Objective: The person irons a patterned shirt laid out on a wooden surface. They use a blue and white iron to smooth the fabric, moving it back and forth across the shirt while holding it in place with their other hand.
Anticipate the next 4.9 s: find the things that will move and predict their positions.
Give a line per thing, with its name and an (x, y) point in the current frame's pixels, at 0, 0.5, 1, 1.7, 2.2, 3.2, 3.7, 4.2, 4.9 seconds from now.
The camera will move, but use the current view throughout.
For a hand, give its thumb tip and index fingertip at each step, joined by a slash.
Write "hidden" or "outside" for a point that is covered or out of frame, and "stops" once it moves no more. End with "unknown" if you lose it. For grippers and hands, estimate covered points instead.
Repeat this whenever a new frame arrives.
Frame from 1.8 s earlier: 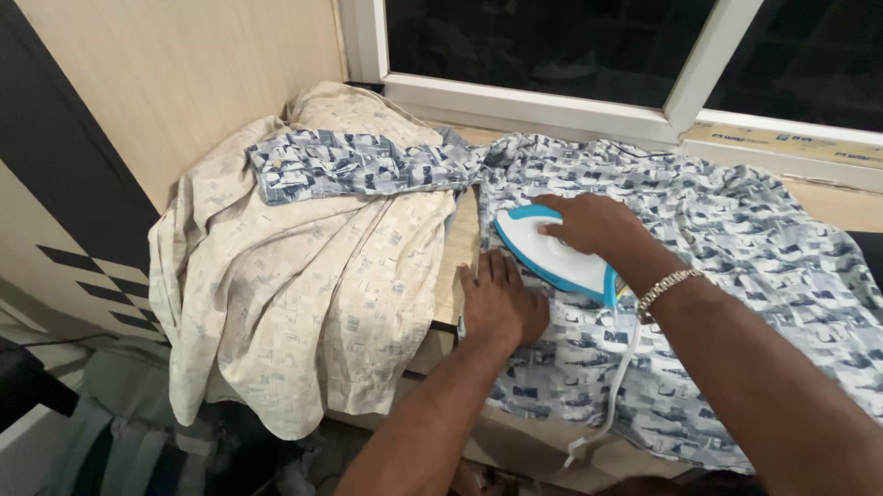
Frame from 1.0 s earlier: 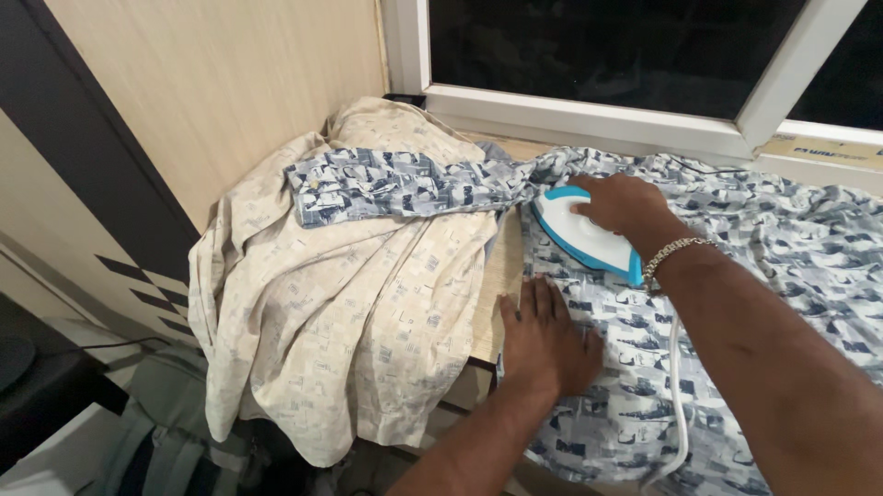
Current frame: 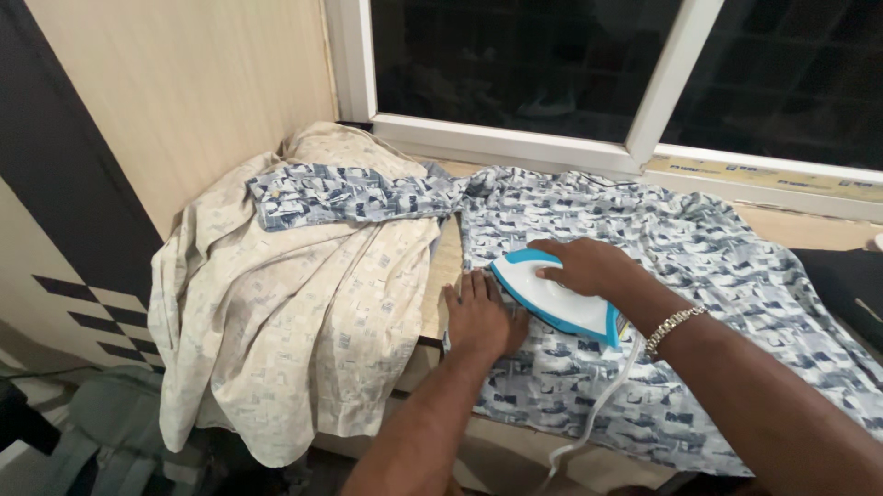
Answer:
blue and white iron: (556, 296) (553, 290) (545, 250) (553, 231) (598, 248) (611, 299) (625, 340) (623, 334) (608, 303)
right hand: (537, 272)/(531, 244) (535, 264)/(531, 238) (532, 226)/(531, 204) (542, 207)/(550, 187) (598, 220)/(603, 213) (602, 270)/(599, 243) (612, 309)/(606, 272) (611, 299)/(610, 268) (595, 272)/(591, 242)

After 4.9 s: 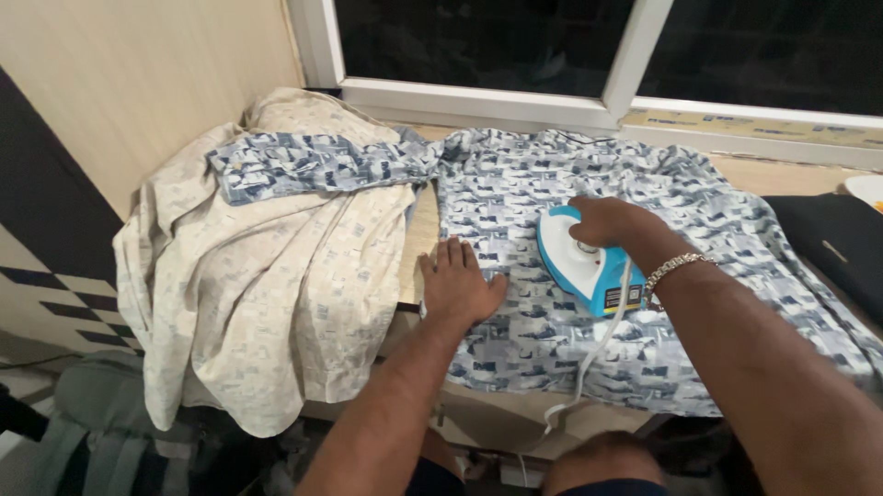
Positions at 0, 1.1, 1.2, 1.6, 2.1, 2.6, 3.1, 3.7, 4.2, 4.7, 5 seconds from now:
blue and white iron: (589, 260) (581, 293) (589, 298) (597, 297) (592, 275) (586, 212) (586, 212) (586, 212) (586, 212) (584, 241) (587, 263)
blue and white patterned shirt: (596, 256) (596, 256) (596, 256) (596, 256) (596, 256) (583, 251) (585, 231) (582, 220) stops
left hand: (501, 277)/(462, 242) (499, 267)/(459, 240) (501, 264)/(459, 241) (506, 221)/(490, 208) (520, 223)/(505, 198) (519, 222)/(502, 195) (518, 195)/(502, 171) (515, 178)/(501, 157) (479, 213)/(476, 197) (490, 284)/(456, 237) (493, 295)/(457, 239)
right hand: (576, 230)/(571, 200) (584, 279)/(540, 241) (585, 286)/(543, 246) (571, 283)/(553, 249) (562, 281)/(549, 245) (619, 279)/(603, 247) (611, 247)/(597, 218) (603, 230)/(590, 204) (611, 197)/(609, 192) (575, 228)/(552, 199) (580, 249)/(555, 222)

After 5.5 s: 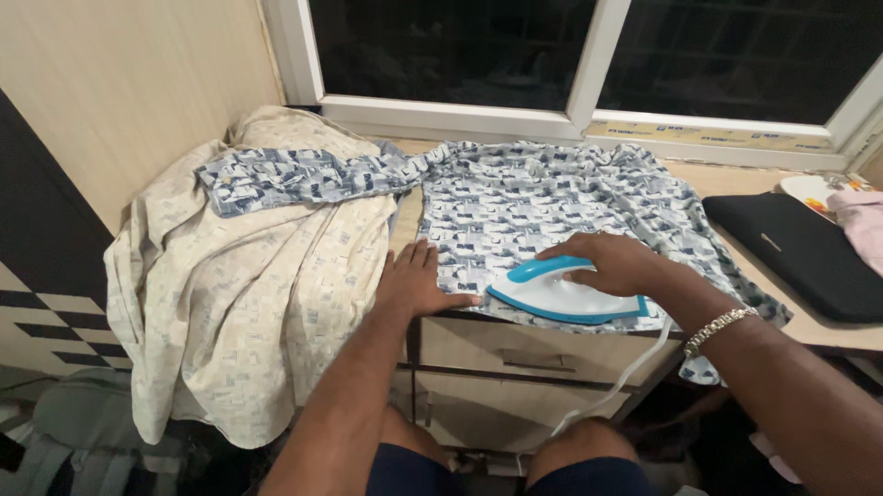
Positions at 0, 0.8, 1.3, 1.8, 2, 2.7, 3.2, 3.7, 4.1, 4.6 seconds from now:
blue and white iron: (570, 292) (511, 280) (492, 257) (490, 227) (489, 223) (503, 263) (516, 290) (555, 289) (563, 275) (573, 290)
left hand: (478, 305)/(428, 244) (477, 316)/(421, 241) (476, 300)/(416, 241) (470, 304)/(410, 245) (469, 304)/(410, 246) (443, 253)/(427, 239) (443, 258)/(430, 246) (442, 274)/(434, 247) stops
right hand: (566, 282)/(537, 258) (521, 275)/(490, 249) (498, 252)/(470, 229) (495, 218)/(476, 196) (492, 213)/(473, 192) (498, 254)/(469, 232) (512, 278)/(478, 256) (551, 276)/(521, 249) (558, 259)/(536, 231) (550, 255)/(563, 229)

